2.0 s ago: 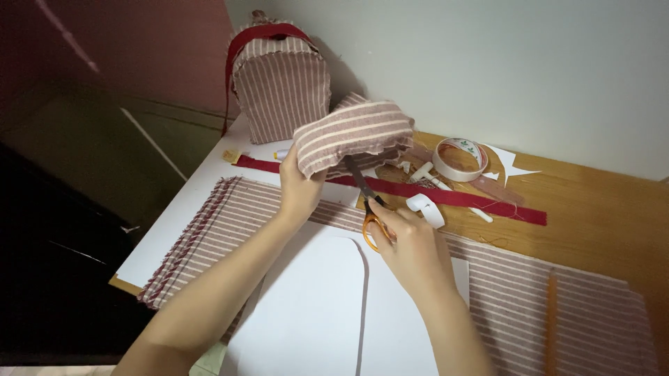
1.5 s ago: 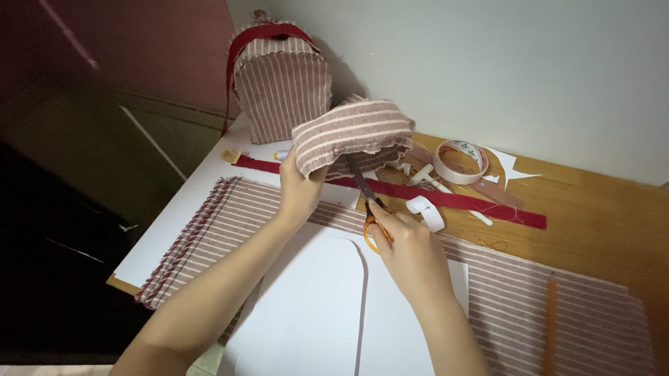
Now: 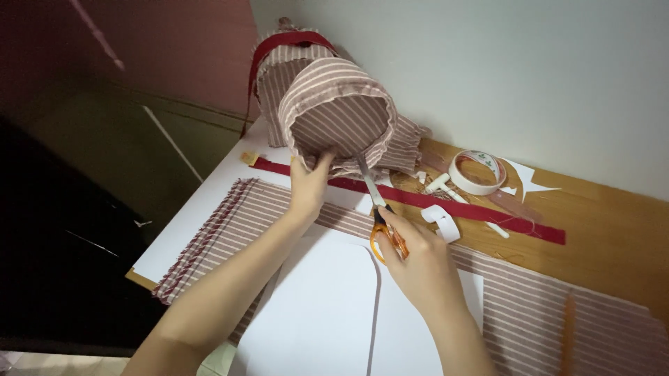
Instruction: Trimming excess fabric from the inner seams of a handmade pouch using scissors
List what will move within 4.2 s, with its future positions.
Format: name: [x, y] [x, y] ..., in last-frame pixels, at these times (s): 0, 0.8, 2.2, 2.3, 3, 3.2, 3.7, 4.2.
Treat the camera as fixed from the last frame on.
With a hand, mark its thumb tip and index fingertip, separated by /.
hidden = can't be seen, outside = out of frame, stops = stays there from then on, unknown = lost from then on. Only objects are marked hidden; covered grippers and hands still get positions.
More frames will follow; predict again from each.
round striped fabric pouch: [338, 116] [369, 150] [355, 137] [353, 135] [355, 133] [360, 140] [363, 141] [365, 144]
left hand: [335, 150]/[329, 140] [348, 169]/[335, 141] [332, 157]/[321, 137] [333, 151]/[324, 133] [331, 150]/[325, 138] [334, 161]/[330, 140] [338, 163]/[331, 138] [342, 161]/[337, 140]

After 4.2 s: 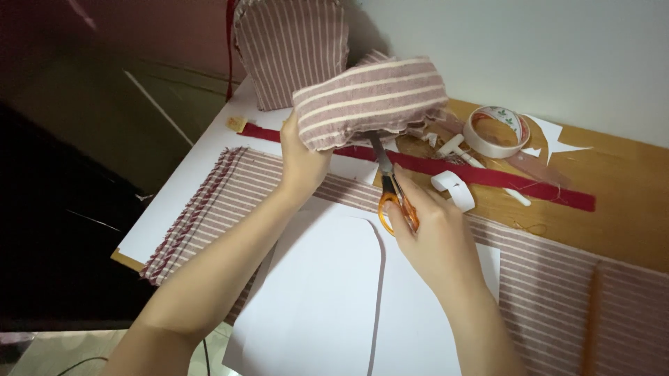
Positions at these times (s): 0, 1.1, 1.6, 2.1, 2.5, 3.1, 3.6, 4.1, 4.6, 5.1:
round striped fabric pouch: [369, 102] [357, 81] [355, 78] [342, 72] [343, 76] [360, 89] [360, 91] [370, 101] [366, 97] [357, 87]
orange-handled scissors: [388, 175] [399, 168] [392, 170] stops
left hand: [343, 124]/[335, 98] [344, 110]/[333, 99] [340, 111]/[323, 93] [334, 110]/[320, 95] [332, 109]/[323, 98] [339, 115]/[327, 100] [337, 114]/[329, 100] [345, 124]/[336, 107] [342, 119]/[336, 106] [336, 104]/[324, 90]
right hand: [393, 207]/[393, 168] [423, 180]/[411, 193] [414, 179]/[405, 194] [408, 181]/[407, 201] [425, 171]/[392, 185] [425, 169]/[387, 201] [426, 168]/[394, 204] [423, 172]/[398, 206] [410, 179]/[404, 202] [417, 175]/[401, 200]

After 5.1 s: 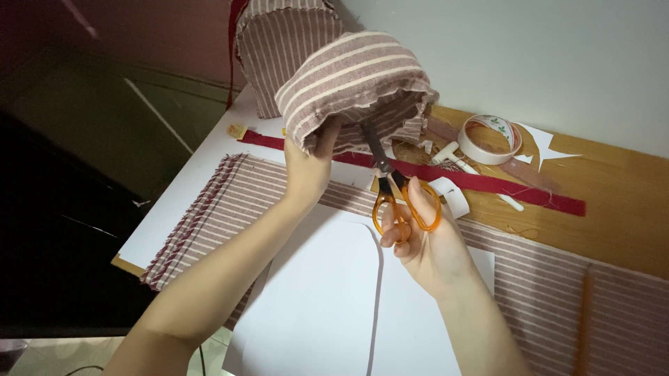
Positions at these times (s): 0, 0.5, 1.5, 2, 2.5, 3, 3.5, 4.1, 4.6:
round striped fabric pouch: [355, 93] [355, 94] [354, 96] [357, 100] [366, 108] [333, 75] [371, 96] [393, 121] [386, 115]
orange-handled scissors: [387, 172] [386, 172] [383, 178] [385, 176] [385, 177] [387, 178] [388, 171] [384, 171] [417, 170]
left hand: [335, 110]/[323, 97] [335, 110]/[327, 97] [335, 117]/[325, 102] [335, 123]/[324, 107] [334, 133]/[328, 117] [329, 115]/[318, 103] [345, 128]/[341, 136] [348, 128]/[352, 111] [337, 134]/[338, 123]
right hand: [413, 177]/[398, 202] [405, 181]/[401, 205] [403, 186]/[399, 209] [410, 181]/[404, 209] [410, 181]/[404, 208] [403, 190]/[387, 193] [379, 199]/[391, 162] [377, 202]/[393, 158] [407, 188]/[428, 156]

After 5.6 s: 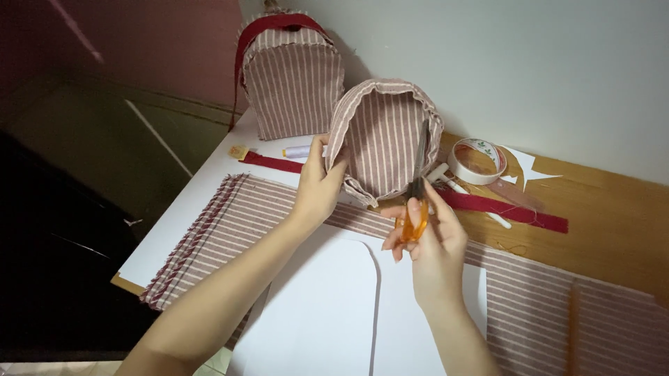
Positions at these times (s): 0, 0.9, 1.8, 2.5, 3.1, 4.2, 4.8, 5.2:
round striped fabric pouch: [384, 140] [391, 153] [336, 101] [387, 132] [432, 169] [425, 170] stops
orange-handled scissors: [417, 186] [405, 188] [389, 199] [387, 218] stops
left hand: [342, 162]/[338, 151] [353, 166]/[351, 148] [313, 126]/[295, 115] [342, 147]/[340, 138] [367, 164]/[373, 146] [360, 152]/[365, 146] [366, 162]/[368, 135] [362, 166]/[361, 125]
right hand: [415, 204]/[421, 178] [408, 207]/[419, 176] [401, 220]/[415, 199] [413, 202]/[448, 168] [459, 191]/[472, 189] [474, 184]/[488, 171] [462, 210]/[490, 179] [448, 200]/[490, 189]

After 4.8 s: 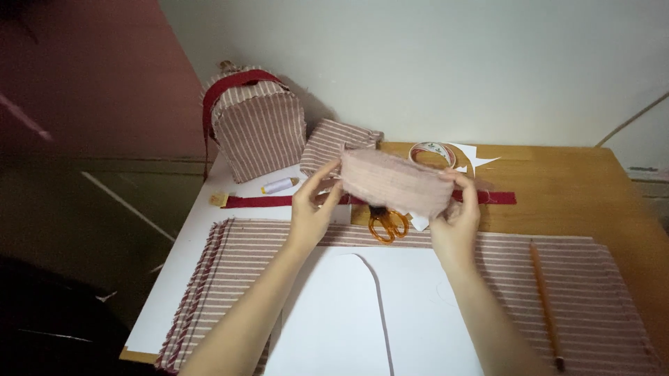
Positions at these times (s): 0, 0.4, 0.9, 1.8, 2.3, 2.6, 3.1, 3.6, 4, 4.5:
round striped fabric pouch: [396, 182] [392, 182] [388, 183] [396, 190] [399, 176] [400, 169] [395, 170] [380, 211] [386, 218] [389, 219]
left hand: [341, 184]/[337, 160] [338, 188]/[329, 154] [331, 187]/[329, 155] [337, 188]/[336, 156] [349, 188]/[329, 155] [361, 198]/[342, 164] [350, 189]/[333, 154] [354, 202]/[330, 159] [338, 193]/[334, 162] [346, 199]/[336, 167]
right hand: [430, 206]/[445, 175] [417, 201]/[447, 184] [408, 208]/[425, 184] [414, 210]/[433, 178] [444, 186]/[451, 177] [428, 186]/[438, 171] [426, 197]/[447, 172] [405, 204]/[433, 179] [425, 205]/[443, 176] [444, 201]/[442, 181]

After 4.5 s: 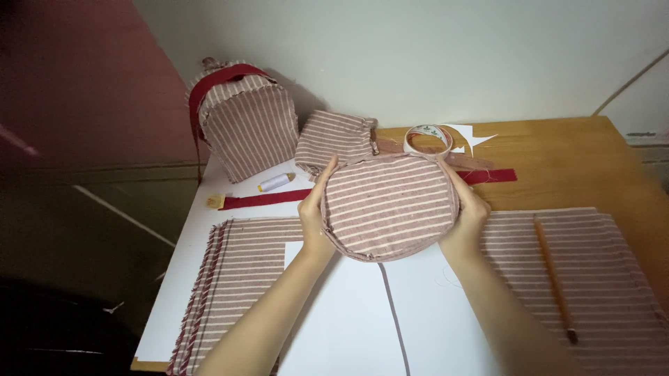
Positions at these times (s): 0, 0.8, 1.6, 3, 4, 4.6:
round striped fabric pouch: [390, 206] [386, 208] [387, 210] [383, 211] [383, 168] [385, 184]
left hand: [345, 189]/[332, 158] [350, 192]/[330, 163] [331, 185]/[336, 163] [341, 185]/[337, 166] [341, 176]/[339, 164] [347, 187]/[346, 171]
right hand: [444, 182]/[441, 162] [437, 180]/[435, 164] [430, 183]/[429, 165] [413, 188]/[415, 176] [409, 183]/[425, 160] [423, 181]/[433, 166]

